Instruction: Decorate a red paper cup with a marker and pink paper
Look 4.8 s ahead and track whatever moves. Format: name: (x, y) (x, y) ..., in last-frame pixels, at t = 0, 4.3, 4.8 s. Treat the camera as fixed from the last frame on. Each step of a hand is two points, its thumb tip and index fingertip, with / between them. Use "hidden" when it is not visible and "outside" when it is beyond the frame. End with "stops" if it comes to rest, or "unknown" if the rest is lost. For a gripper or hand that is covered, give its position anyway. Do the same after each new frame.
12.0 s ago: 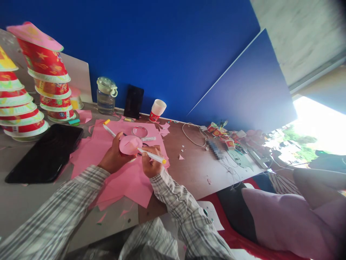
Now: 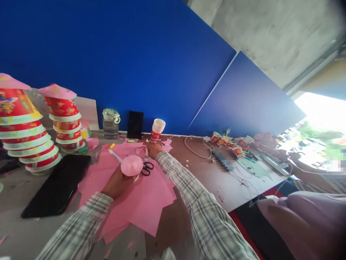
white marker with yellow end: (139, 147) (123, 143) (125, 145)
right hand: (146, 151)/(143, 143) (127, 148)/(129, 144) unknown

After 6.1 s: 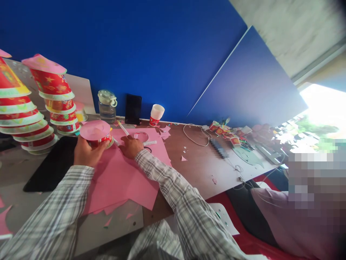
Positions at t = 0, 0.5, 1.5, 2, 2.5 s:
red paper cup with pink paper cone top: (96, 134) (86, 132) (92, 132) (106, 136) (125, 145)
left hand: (109, 140)/(95, 130) (102, 137)/(85, 126) (106, 140)/(90, 128) (115, 144)/(106, 132) (131, 154)/(126, 142)
right hand: (119, 145)/(121, 139) (113, 137)/(116, 130) (112, 136)/(115, 134) (137, 134)/(138, 132) (152, 141)/(150, 137)

